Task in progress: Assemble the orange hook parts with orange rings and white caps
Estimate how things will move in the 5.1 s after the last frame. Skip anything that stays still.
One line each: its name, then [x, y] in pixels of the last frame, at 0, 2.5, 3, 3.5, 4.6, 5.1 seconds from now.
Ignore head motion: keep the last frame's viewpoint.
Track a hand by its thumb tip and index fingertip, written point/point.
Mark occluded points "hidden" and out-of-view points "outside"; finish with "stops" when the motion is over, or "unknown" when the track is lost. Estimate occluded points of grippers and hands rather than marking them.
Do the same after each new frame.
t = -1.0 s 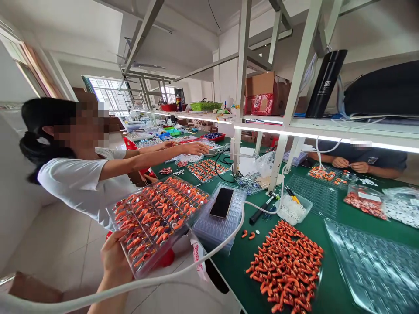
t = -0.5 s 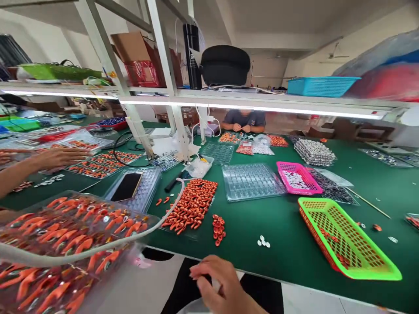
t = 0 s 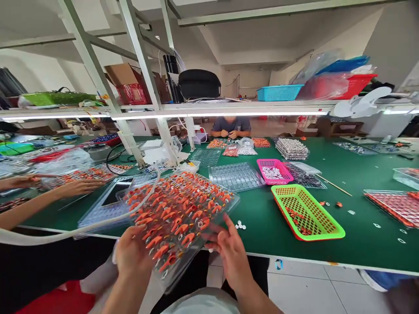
clear tray filled with rows of orange and white parts: [178, 214] [232, 177] stops
left hand: [147, 229]/[147, 221] [231, 186]/[234, 189] unknown
right hand: [222, 233]/[222, 214] [245, 167]/[247, 166] unknown

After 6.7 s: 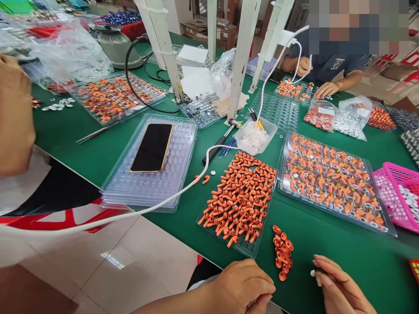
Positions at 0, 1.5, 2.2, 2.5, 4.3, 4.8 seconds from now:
left hand: [269, 294]/[280, 294] [312, 283]/[316, 281] [255, 240]/[264, 235] [235, 246]/[235, 239] [248, 185]/[248, 186] [248, 180]/[250, 183]
right hand: [321, 278]/[320, 266] outside/[361, 307] outside/[351, 310] outside/[325, 310] unknown

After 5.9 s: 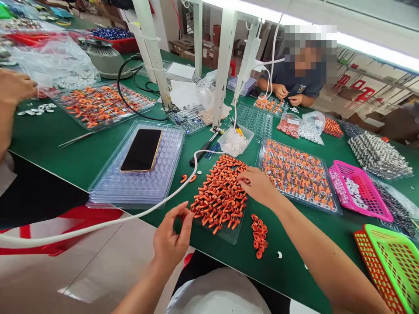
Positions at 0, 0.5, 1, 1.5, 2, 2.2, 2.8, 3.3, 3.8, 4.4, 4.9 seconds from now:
left hand: [189, 215]/[187, 203] [188, 216]/[188, 205] [197, 206]/[200, 200] [226, 178]/[228, 180] [227, 179]/[228, 180] [228, 181]/[227, 182] [231, 178]/[230, 181] [213, 178]/[214, 178] [191, 206]/[194, 202] [220, 239]/[226, 235] [221, 239]/[224, 235]
right hand: [243, 180]/[238, 181] [236, 180]/[235, 183] [237, 180]/[236, 183] [239, 182]/[236, 182] [245, 185]/[241, 186] [246, 185]/[242, 186] [246, 185]/[242, 186] [235, 184]/[225, 175] [243, 187]/[234, 181] [283, 284]/[271, 270] [282, 289]/[271, 273]

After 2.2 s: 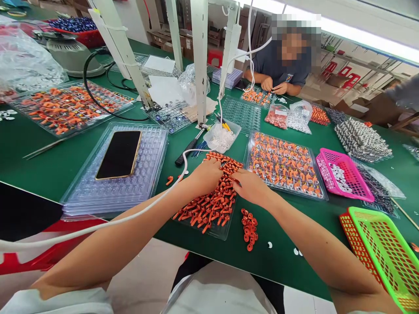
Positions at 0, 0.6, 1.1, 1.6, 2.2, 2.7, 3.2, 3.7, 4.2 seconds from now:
left hand: [216, 178]/[216, 179] [219, 175]/[218, 178] [197, 178]/[199, 177] [175, 208]/[178, 204] [209, 238]/[214, 233] [211, 237]/[213, 233] [184, 234]/[184, 222] [166, 224]/[170, 206] [162, 224]/[163, 206]
right hand: [234, 181]/[231, 182] [234, 181]/[231, 182] [223, 181]/[213, 173] [230, 183]/[222, 178] [271, 274]/[259, 262] [271, 278]/[260, 264] [247, 264]/[239, 241] [226, 248]/[231, 220] [221, 252]/[224, 223]

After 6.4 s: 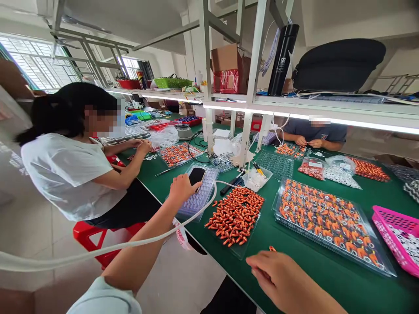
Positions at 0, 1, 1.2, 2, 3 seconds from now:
gold-edged smartphone: [196, 178] [186, 168] [180, 168] [196, 180] [192, 180]
empty clear plastic tray: [196, 192] [193, 189] [191, 189] [235, 222] [234, 215]
left hand: [200, 184]/[189, 179] [190, 172]/[177, 168] [182, 173]/[169, 168] [200, 186]/[189, 178] [225, 233]/[231, 221]

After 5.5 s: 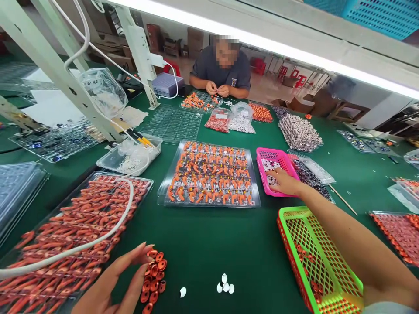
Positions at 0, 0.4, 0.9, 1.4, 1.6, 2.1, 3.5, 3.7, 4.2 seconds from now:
handful of white caps: hidden hidden [277, 169] [287, 164] [287, 167] [240, 260] [239, 271] stops
left hand: [142, 269]/[143, 245] [145, 265]/[144, 245] [131, 280]/[132, 255] unknown
right hand: [269, 186]/[266, 175] [268, 180]/[265, 176] [271, 171]/[271, 170] [280, 161]/[283, 163] [279, 168]/[280, 168] [237, 257]/[233, 255] [263, 256]/[257, 245] [253, 262]/[251, 256] [263, 248]/[259, 241]

